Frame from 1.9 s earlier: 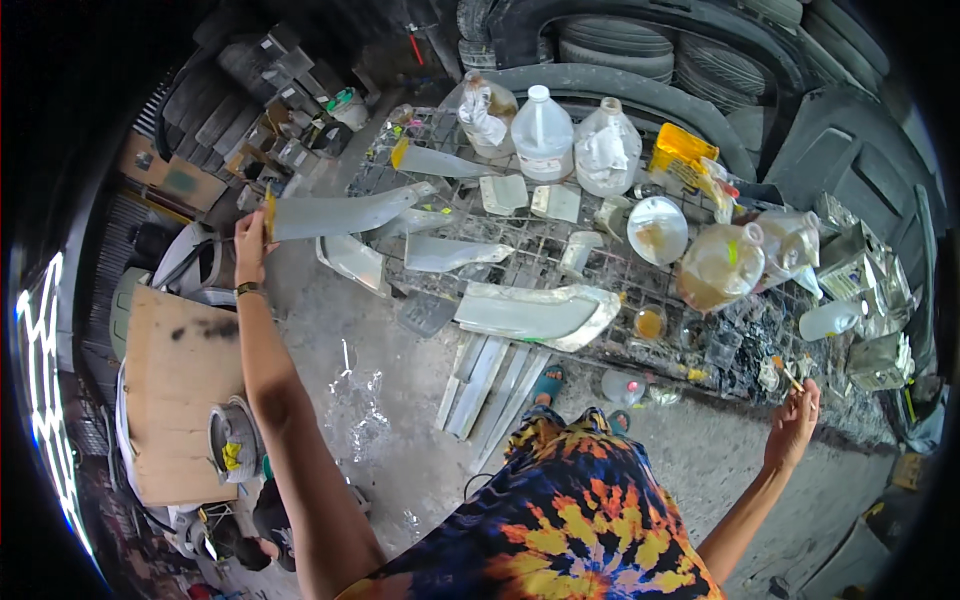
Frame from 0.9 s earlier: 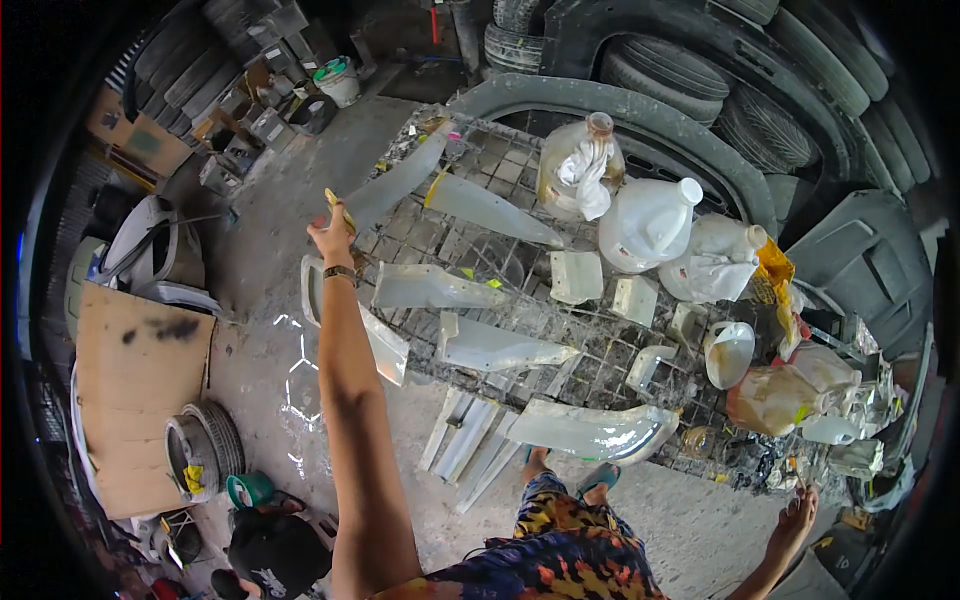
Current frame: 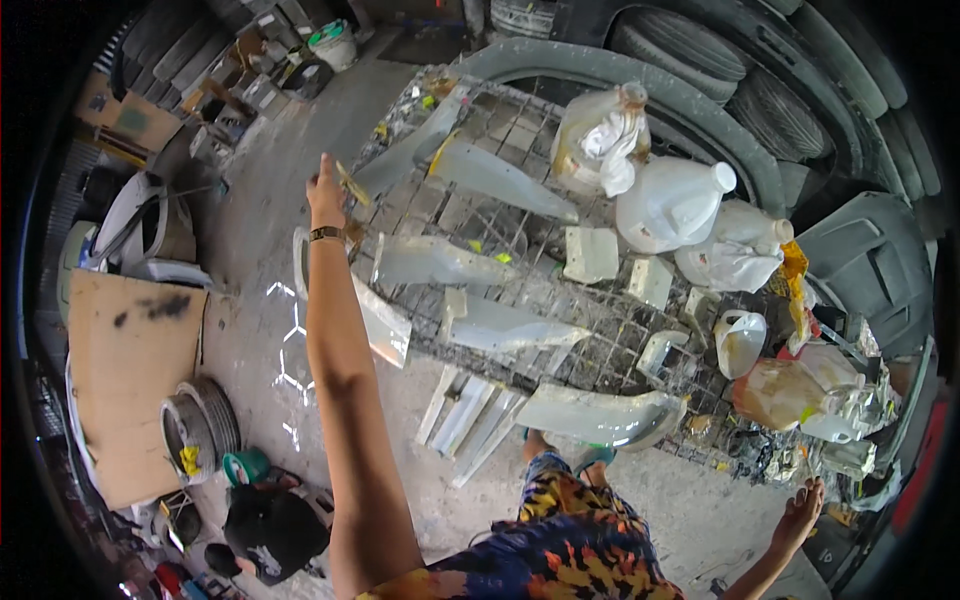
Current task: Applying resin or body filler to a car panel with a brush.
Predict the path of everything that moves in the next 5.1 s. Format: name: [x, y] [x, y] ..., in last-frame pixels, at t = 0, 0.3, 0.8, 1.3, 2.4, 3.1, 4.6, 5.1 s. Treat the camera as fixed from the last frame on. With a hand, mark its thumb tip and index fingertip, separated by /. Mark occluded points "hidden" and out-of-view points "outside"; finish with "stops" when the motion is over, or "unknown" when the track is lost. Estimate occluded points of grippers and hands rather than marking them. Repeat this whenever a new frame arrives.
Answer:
gray fiberglass panel with rough pale edge: [435, 262] [435, 262] [451, 262] [458, 244] [592, 487] [695, 489] [750, 559] [749, 562]
small brush with orange bristles: [811, 471] [808, 469] [798, 500] [799, 512] [708, 438] [739, 428] [760, 581] [780, 567]
left hand: [327, 159]/[332, 178] [358, 222]/[361, 231] [426, 233]/[434, 229] [426, 219]/[433, 211] [553, 517]/[547, 500] [653, 509]/[661, 494] [739, 563]/[745, 539] [730, 567]/[738, 545]
right hand: [819, 490]/[819, 478] [814, 488]/[815, 475] [802, 522]/[803, 509] [803, 533]/[803, 522] [704, 441]/[703, 435] [749, 438]/[743, 439] [756, 587]/[764, 582] [775, 574]/[779, 572]

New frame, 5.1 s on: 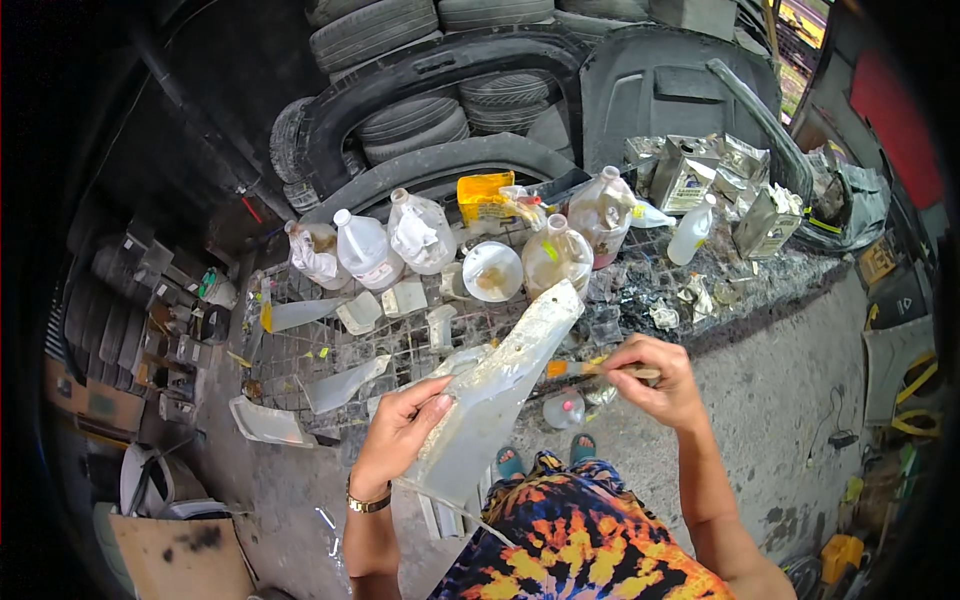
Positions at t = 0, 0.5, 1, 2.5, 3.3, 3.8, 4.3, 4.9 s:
gray fiberglass panel with rough pale edge: [495, 390] [497, 384] [498, 382] [508, 400] [495, 411] [492, 363] stops
small brush with orange bristles: [597, 369] [590, 375] [545, 433] [606, 380] [635, 363] [559, 396] [563, 388] [571, 387]
left hand: [447, 402]/[451, 382] [455, 399]/[458, 378] [454, 390]/[458, 369] [454, 417]/[457, 395] [445, 425]/[449, 404] [449, 397]/[451, 372] [447, 383]/[448, 357] [447, 384]/[448, 357]
right hand: [609, 381]/[608, 374] [598, 377]/[597, 375] [551, 439]/[557, 436] [613, 386]/[611, 379] [639, 365]/[640, 362] [564, 420]/[569, 400] [564, 415]/[568, 392] [583, 391]/[579, 380]

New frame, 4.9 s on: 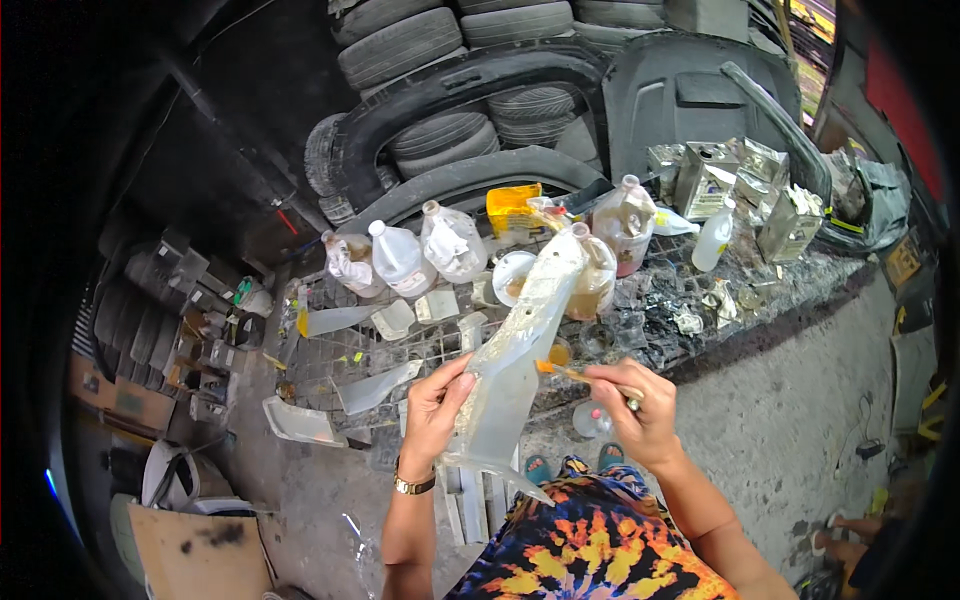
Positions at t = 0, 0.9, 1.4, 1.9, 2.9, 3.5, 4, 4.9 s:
gray fiberglass panel with rough pale edge: [516, 352] [514, 351] [517, 355] [521, 361] [525, 372] [529, 377] [503, 366] [493, 358]
small brush with orange bristles: [585, 379] [560, 413] [532, 429] [538, 393] [529, 427] [550, 404] [558, 412] [561, 407]
left hand: [471, 378]/[473, 353] [471, 378]/[473, 353] [478, 380]/[480, 353] [486, 386]/[489, 356] [494, 393]/[503, 367] [492, 400]/[500, 371] [465, 396]/[467, 367] [452, 403]/[449, 373]
right hand: [595, 384]/[592, 373] [574, 419]/[569, 409] [541, 422]/[538, 423] [544, 385]/[543, 382] [543, 435]/[529, 428] [566, 413]/[551, 405] [567, 428]/[568, 415] [572, 432]/[573, 413]

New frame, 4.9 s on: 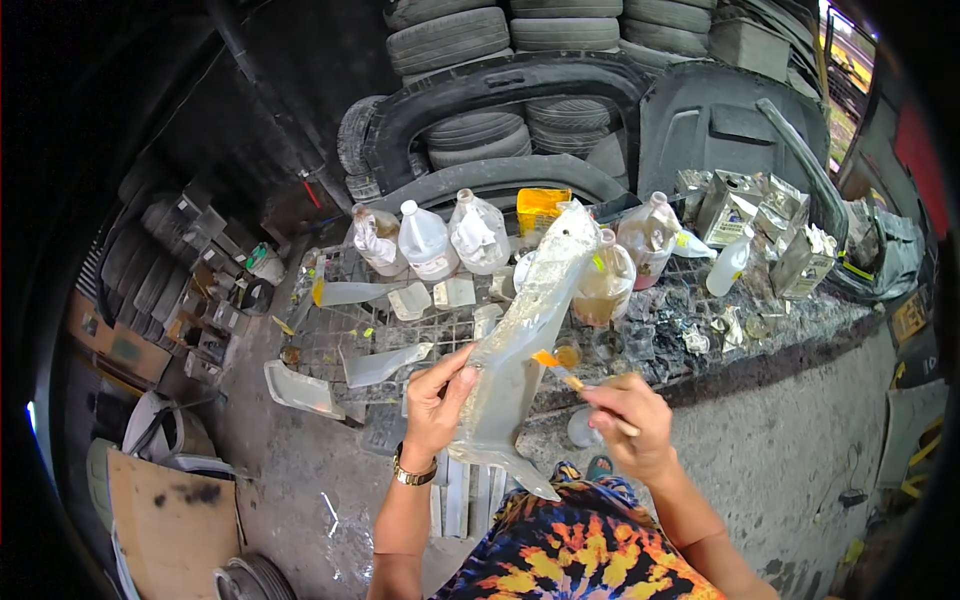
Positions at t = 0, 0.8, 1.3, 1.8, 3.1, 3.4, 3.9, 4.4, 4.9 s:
gray fiberglass panel with rough pale edge: [519, 337] [443, 428] [439, 410] [480, 339] [535, 325] [543, 326] [553, 323] [557, 331] [556, 335]
small brush with orange bristles: [581, 388] [585, 355] [578, 357] [620, 332] [548, 430] [567, 435] [592, 423] [602, 410] [582, 426]
left hand: [473, 375]/[474, 347] [418, 452]/[420, 445] [433, 443]/[429, 431] [455, 386]/[449, 369] [487, 371]/[483, 344] [494, 371]/[490, 344] [498, 365]/[495, 336] [505, 368]/[503, 340] [508, 371]/[506, 342]
right hand: [588, 415]/[592, 395] [589, 361]/[589, 355] [580, 358]/[579, 357] [644, 324]/[635, 328] [577, 447]/[570, 439] [593, 448]/[588, 439] [602, 422]/[599, 416] [616, 404]/[613, 398] [589, 430]/[586, 422]

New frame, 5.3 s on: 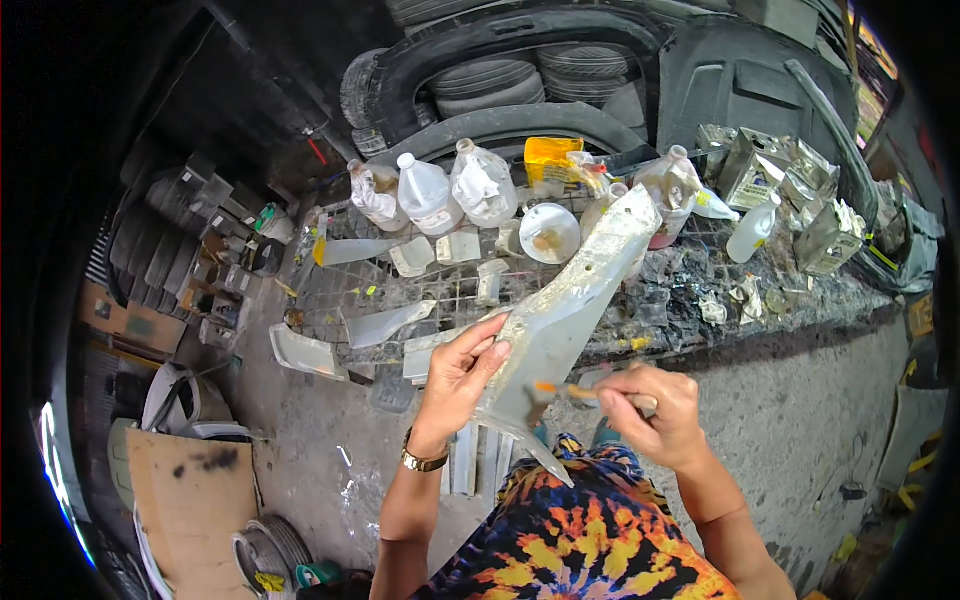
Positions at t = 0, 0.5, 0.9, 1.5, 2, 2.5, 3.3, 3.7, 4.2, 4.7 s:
gray fiberglass panel with rough pale edge: [558, 312] [560, 319] [568, 329] [572, 326] [556, 312] [561, 301] [565, 304] [542, 280] [530, 318] [549, 326]
small brush with orange bristles: [591, 396] [569, 416] [542, 417] [556, 397] [590, 404] [563, 422] [552, 416] [586, 424] [600, 410] [535, 414]
left hand: [505, 349]/[504, 316] [502, 361]/[504, 324] [508, 368]/[513, 331] [509, 368]/[516, 330] [493, 359]/[492, 322] [488, 353]/[487, 313] [496, 347]/[501, 310] [478, 344]/[479, 316] [449, 379]/[449, 360] [456, 384]/[458, 363]
right hand: [602, 396]/[602, 388] [577, 418]/[575, 411] [539, 424]/[539, 414] [562, 398]/[561, 388] [613, 409]/[611, 392] [583, 436]/[576, 430] [580, 438]/[574, 429] [600, 438]/[591, 431] [615, 419]/[608, 411] [552, 425]/[543, 413]

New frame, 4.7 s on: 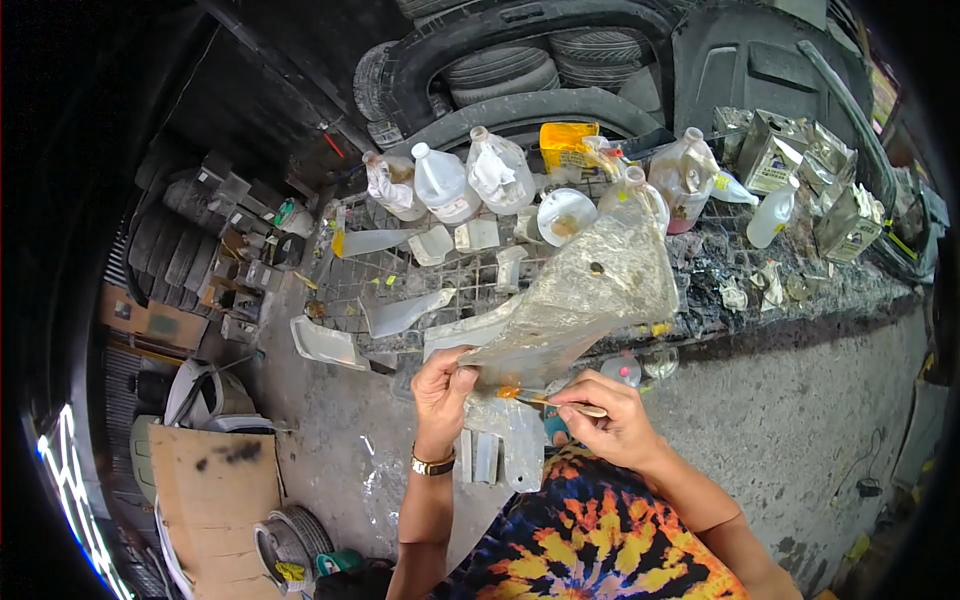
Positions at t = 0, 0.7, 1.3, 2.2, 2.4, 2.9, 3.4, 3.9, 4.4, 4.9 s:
gray fiberglass panel with rough pale edge: [562, 312] [580, 317] [569, 310] [471, 322] [466, 329] [493, 283] [528, 256] [557, 248] [565, 247] [551, 235]
small brush with orange bristles: [549, 402] [568, 415] [574, 434] [607, 299] [605, 304] [621, 302] [600, 352] [603, 351] [611, 387] [622, 351]
left hand: [469, 372]/[471, 350] [476, 367]/[476, 347] [478, 360]/[479, 339] [431, 365]/[431, 357] [429, 364]/[431, 359] [436, 341]/[433, 330] [463, 313]/[463, 296] [478, 309]/[475, 289] [473, 305]/[474, 289] [477, 301]/[478, 283]
right hand: [566, 413]/[557, 401] [576, 425]/[573, 416] [579, 448]/[578, 440] [609, 309]/[606, 302] [606, 314]/[603, 307] [618, 305]/[619, 304] [615, 368]/[611, 353] [615, 369]/[609, 354] [622, 402]/[614, 391] [634, 372]/[630, 356]

